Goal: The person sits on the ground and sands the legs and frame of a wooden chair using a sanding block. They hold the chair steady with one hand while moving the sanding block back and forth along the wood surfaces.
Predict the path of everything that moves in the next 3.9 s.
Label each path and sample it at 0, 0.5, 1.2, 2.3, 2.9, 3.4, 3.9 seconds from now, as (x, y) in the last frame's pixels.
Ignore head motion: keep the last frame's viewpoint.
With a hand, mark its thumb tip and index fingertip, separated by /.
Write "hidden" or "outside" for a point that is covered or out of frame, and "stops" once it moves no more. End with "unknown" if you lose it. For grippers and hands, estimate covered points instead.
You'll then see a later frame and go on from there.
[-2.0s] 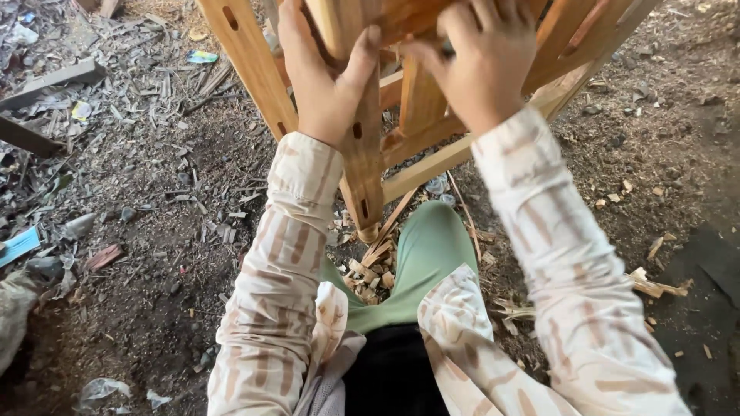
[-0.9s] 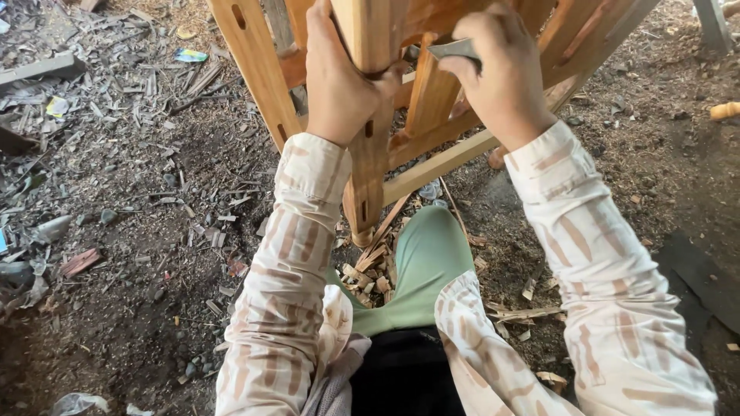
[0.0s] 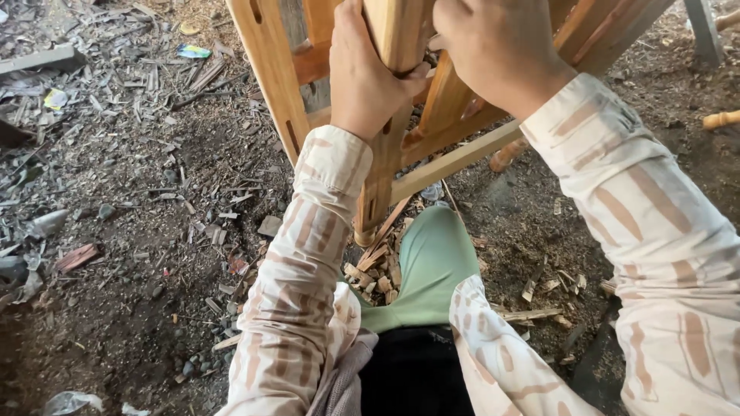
gray sanding block: hidden hidden hidden hidden (513, 70) (489, 25) (464, 31)
left hand: (419, 60)/(367, 3) (425, 61)/(368, 3) (428, 58)/outside (426, 59)/outside (425, 56)/outside stops

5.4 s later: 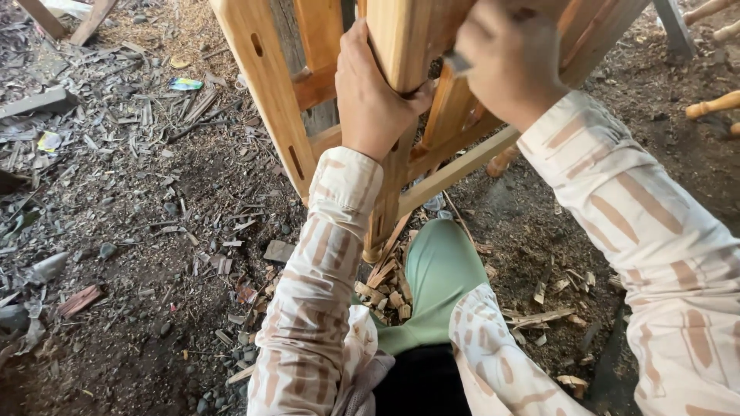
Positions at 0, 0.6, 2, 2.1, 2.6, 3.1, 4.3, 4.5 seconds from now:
gray sanding block: (457, 62) (449, 79) (478, 58) (480, 56) (453, 70) (439, 83) (481, 62) (461, 66)

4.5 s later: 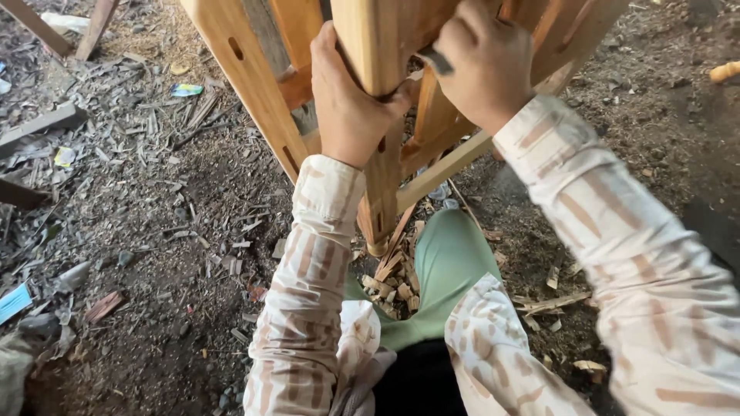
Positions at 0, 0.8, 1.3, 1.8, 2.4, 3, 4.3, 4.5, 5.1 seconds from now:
gray sanding block: (435, 60) hidden hidden (399, 198) (421, 197) (394, 213) hidden hidden (396, 179)
left hand: (402, 86)/(335, 27) (397, 87)/(334, 30) (404, 80)/(333, 26) (398, 73)/(333, 23) (403, 76)/(326, 23) (402, 70)/(325, 22) (402, 68)/(334, 15) (384, 66)/(337, 18) (323, 85)/(333, 76)
right hand: (430, 41)/(454, 53) (481, 56)/(419, 51) (435, 132)/(407, 116) (396, 208)/(395, 144) (420, 211)/(403, 156) (384, 220)/(397, 162) (387, 160)/(407, 122) (369, 156)/(396, 123) (349, 194)/(369, 174)

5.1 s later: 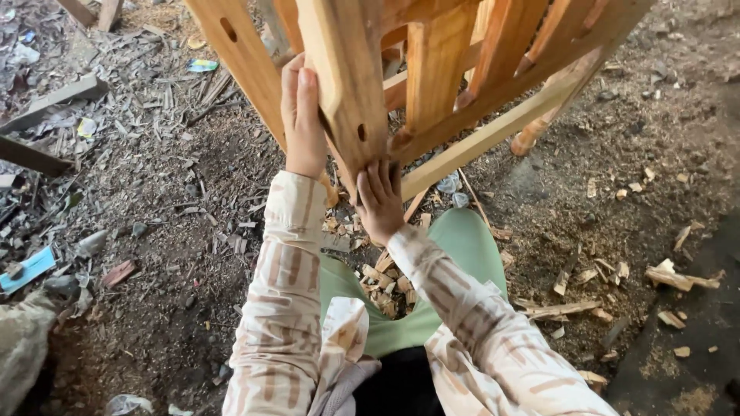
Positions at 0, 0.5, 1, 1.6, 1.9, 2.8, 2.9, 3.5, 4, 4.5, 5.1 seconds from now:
gray sanding block: (393, 173) (389, 163) (381, 144) (386, 61) (386, 106) (386, 184) (386, 161) (368, 123) (367, 168) (354, 152) (355, 145)
left hand: (306, 73)/(321, 62) (309, 81)/(322, 59) (312, 88)/(326, 66) (278, 93)/(314, 57) (280, 95)/(315, 58) (351, 98)/(305, 53) (349, 91)/(305, 52) (312, 49)/(277, 25) (312, 113)/(280, 83) (332, 148)/(299, 122) (339, 173)/(321, 147)
right hand: (345, 186)/(362, 167) (344, 181)/(360, 155) (355, 172)/(346, 153) (330, 116)/(344, 66) (332, 106)/(343, 56) (354, 196)/(369, 171) (348, 176)/(365, 149) (327, 146)/(335, 117) (340, 185)/(341, 158) (345, 166)/(341, 147) (342, 171)/(331, 160)

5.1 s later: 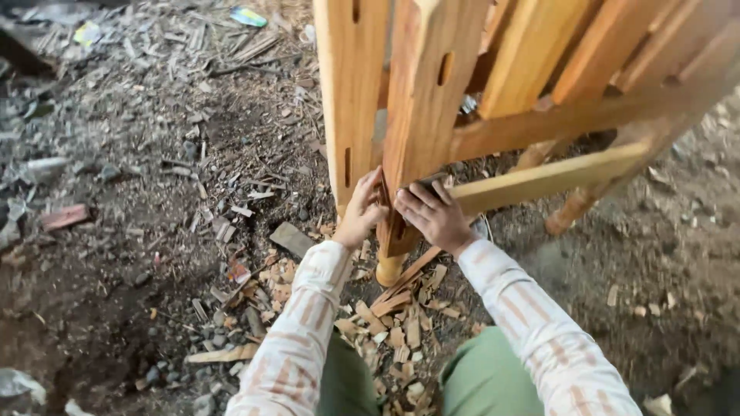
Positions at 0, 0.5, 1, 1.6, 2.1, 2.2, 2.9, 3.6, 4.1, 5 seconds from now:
gray sanding block: (431, 185) (403, 193) (410, 207) (440, 109) (446, 85) (424, 150) (432, 158) (430, 122) (421, 127) (440, 115)
left hand: (388, 205)/(379, 167) (362, 194)/(375, 173) (354, 200)/(388, 178) (337, 178)/(381, 168) (342, 176)/(383, 163) (364, 178)/(367, 148) (433, 180)/(440, 147) (454, 183)/(450, 135) (447, 183)/(439, 138) (446, 172)/(455, 130)
right hand: (403, 208)/(395, 192) (399, 208)/(387, 198) (412, 211)/(396, 217) (398, 178)/(386, 158) (411, 135)/(395, 111) (396, 190)/(391, 158) (510, 157)/(488, 141) (499, 155)/(480, 140) (507, 154)/(485, 137) (523, 160)/(481, 142)

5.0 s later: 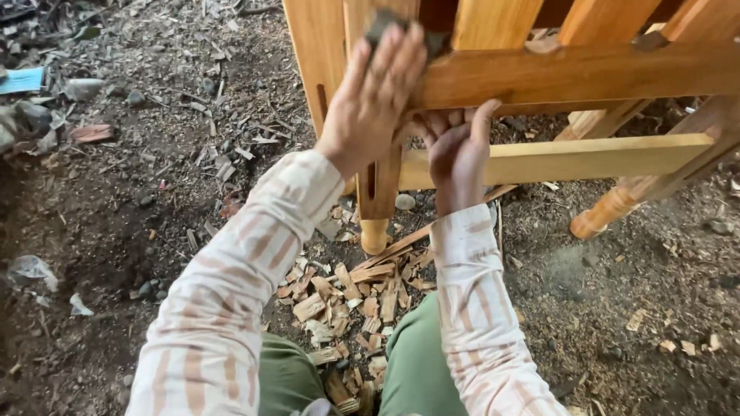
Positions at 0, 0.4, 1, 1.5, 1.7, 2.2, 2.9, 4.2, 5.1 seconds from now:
gray sanding block: (402, 35) (373, 75) (378, 107) (375, 128) (370, 188) (372, 201) (363, 145) (375, 170) (356, 182)
left hand: (407, 112)/(420, 57) (396, 152)/(394, 96) (379, 161)/(393, 118) (411, 171)/(389, 129) (404, 203)/(381, 174) (416, 210)/(378, 189) (400, 159)/(366, 137) (380, 182)/(369, 158) (355, 184)/(348, 174)
right hand: (496, 104)/(456, 80) (498, 105)/(455, 92) (499, 106)/(452, 86) (492, 106)/(451, 92) (492, 104)/(452, 93) (495, 113)/(446, 89) (493, 115)/(441, 95) (494, 109)/(449, 87) (495, 106)/(452, 90)

